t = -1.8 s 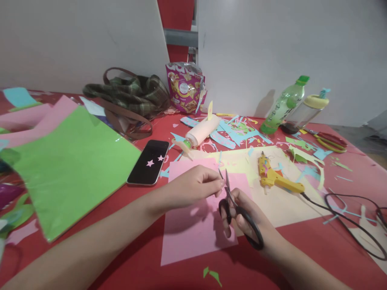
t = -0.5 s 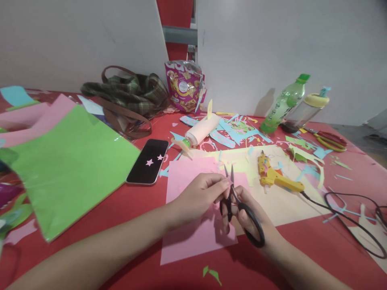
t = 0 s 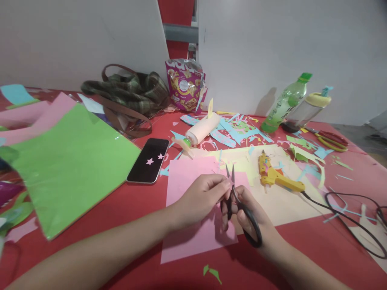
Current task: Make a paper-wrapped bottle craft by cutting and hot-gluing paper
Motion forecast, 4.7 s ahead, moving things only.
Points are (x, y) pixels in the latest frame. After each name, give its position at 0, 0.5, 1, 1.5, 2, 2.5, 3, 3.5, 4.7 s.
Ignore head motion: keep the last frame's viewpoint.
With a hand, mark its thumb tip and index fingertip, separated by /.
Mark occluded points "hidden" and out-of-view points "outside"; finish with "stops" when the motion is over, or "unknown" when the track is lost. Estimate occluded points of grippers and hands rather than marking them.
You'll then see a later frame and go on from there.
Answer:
black-handled scissors: (234, 200) (233, 199) (241, 192) (249, 187) (242, 194) (241, 197) (243, 194) (241, 196) (247, 194)
tiny pink paper cutout: (231, 183) (231, 184) (229, 186) (232, 195) (195, 170) hidden hidden hidden hidden
left hand: (233, 182)/(227, 202) (231, 184)/(225, 203) (231, 186)/(225, 203) (231, 196)/(229, 211) (197, 171)/(196, 181) (185, 186)/(183, 187) (210, 226)/(215, 206) (210, 218)/(211, 215) (207, 227)/(214, 202)
right hand: (240, 212)/(238, 207) (237, 212)/(238, 207) (240, 199)/(246, 197) (235, 196)/(251, 190) (229, 204)/(246, 197) (227, 209)/(244, 200) (228, 205)/(246, 199) (227, 208)/(245, 199) (232, 203)/(248, 198)

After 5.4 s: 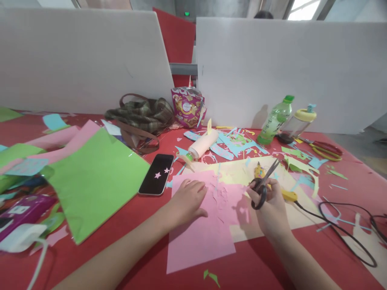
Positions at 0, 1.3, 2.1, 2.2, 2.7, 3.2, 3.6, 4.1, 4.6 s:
black-handled scissors: (262, 184) (266, 182) (261, 184) (258, 186) (239, 190) (233, 191) (233, 192) (232, 193) (248, 182)
small pink paper sheet: (225, 203) (238, 160) (220, 177) (219, 178) (220, 165) (221, 164) (219, 164) (218, 164) (224, 172)
left hand: (208, 215)/(205, 199) (228, 152)/(226, 151) (198, 173)/(204, 171) (197, 178)/(205, 177) (204, 192)/(203, 172) (210, 204)/(206, 182) (211, 204)/(203, 181) (211, 204)/(202, 181) (221, 211)/(217, 186)
right hand: (249, 189)/(262, 186) (252, 186)/(264, 186) (247, 189)/(260, 188) (245, 190)/(256, 189) (228, 194)/(241, 192) (223, 195)/(235, 193) (223, 196)/(234, 192) (223, 196)/(234, 193) (236, 188)/(249, 187)

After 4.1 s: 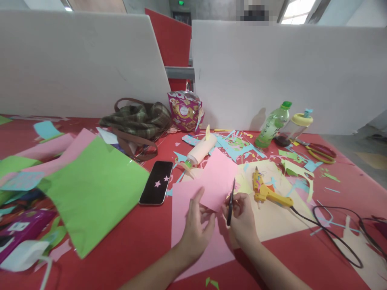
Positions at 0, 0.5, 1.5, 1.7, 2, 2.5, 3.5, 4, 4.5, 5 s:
black-handled scissors: (231, 203) (247, 193) (235, 190) (235, 190) (232, 192) (231, 195) (231, 199) stops
small pink paper sheet: (218, 180) (225, 187) (246, 217) stops
paper-wrapped bottle airplane: (202, 149) (202, 149) (202, 149) (202, 149) (203, 148) (205, 148) (212, 164) stops
yellow hot glue gun: (265, 192) (265, 192) (265, 192) (265, 192) (265, 192) (265, 192) (266, 191) (270, 174) (246, 151) (238, 154)
left hand: (211, 215)/(202, 191) (221, 222)/(216, 195) (194, 189)/(195, 189) (183, 181)/(188, 190) (193, 169)/(194, 163) (205, 159)/(197, 148) (188, 187)/(192, 186) (182, 209)/(184, 209) (185, 210)/(181, 213) (183, 205)/(184, 207)
right hand: (222, 206)/(234, 202) (235, 198)/(248, 196) (236, 199)/(240, 193) (237, 199)/(241, 192) (236, 201)/(237, 194) (240, 202)/(237, 198) (279, 199)/(272, 187) (281, 185)/(274, 173) (246, 166)/(257, 169) (238, 167)/(246, 167)

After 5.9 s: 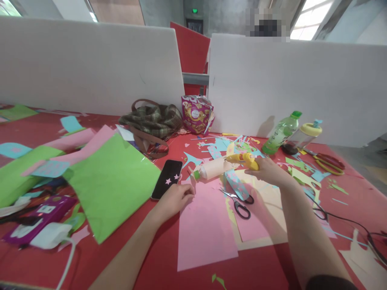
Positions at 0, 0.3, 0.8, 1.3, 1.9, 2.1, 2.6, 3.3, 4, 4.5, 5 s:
yellow hot glue gun: (246, 160) (245, 159) (257, 167) (268, 167) (269, 168) (269, 168) (269, 167) (269, 167) (269, 167) (249, 159) (243, 159)
left hand: (191, 195)/(194, 200) (191, 196)/(194, 200) (199, 184)/(198, 188) (220, 163)/(218, 162) (220, 159)/(221, 157) (220, 158)/(221, 157) (222, 156)/(225, 150) (222, 155)/(224, 149) (218, 159)/(223, 160) (199, 171)/(206, 169) (189, 196)/(190, 199)
right hand: (245, 171)/(253, 172) (245, 172)/(253, 173) (260, 179)/(265, 179) (273, 179)/(276, 179) (271, 179)/(274, 178) (271, 180)/(273, 177) (271, 180)/(273, 178) (272, 179)/(274, 177) (271, 179)/(274, 179) (249, 173)/(253, 174) (243, 173)/(245, 172)

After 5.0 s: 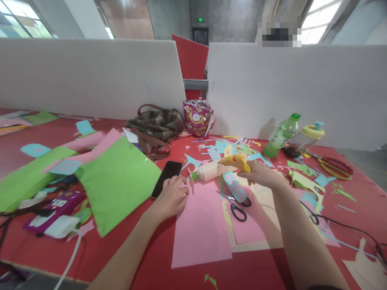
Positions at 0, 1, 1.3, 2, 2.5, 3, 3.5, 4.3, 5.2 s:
yellow hot glue gun: (238, 161) (238, 162) (238, 162) (246, 169) (246, 170) (249, 170) stops
left hand: (186, 196)/(187, 199) (185, 198)/(186, 201) (184, 198)/(186, 201) (190, 208)/(190, 205) (190, 207)/(189, 207) (198, 183)/(198, 186) (204, 162)/(205, 164) (217, 162)/(217, 164) (211, 163)/(217, 163)
right hand: (239, 175)/(241, 174) (239, 176)/(245, 176) (239, 176)/(244, 176) (249, 182)/(252, 181) (249, 182)/(251, 179) (252, 183)/(254, 179) stops

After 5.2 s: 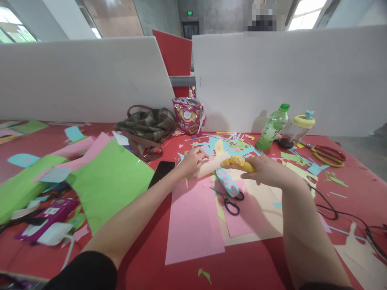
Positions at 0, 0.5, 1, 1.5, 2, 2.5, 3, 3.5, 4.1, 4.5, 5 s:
yellow hot glue gun: (238, 164) (225, 157) (221, 159) (222, 160) (222, 160) (223, 163) (228, 163) (235, 159) stops
left hand: (202, 160)/(208, 160) (181, 177)/(188, 175) (181, 203)/(183, 200) (181, 200)/(181, 202) (180, 200)/(181, 204) (180, 200)/(182, 203) (183, 201)/(182, 203) (190, 170)/(187, 171) (203, 163)/(202, 164) stops
right hand: (244, 177)/(245, 174) (227, 171)/(230, 170) (223, 172)/(226, 171) (224, 172)/(227, 171) (224, 172)/(229, 172) (227, 175)/(232, 174) (232, 175)/(236, 174) (237, 173)/(243, 171) stops

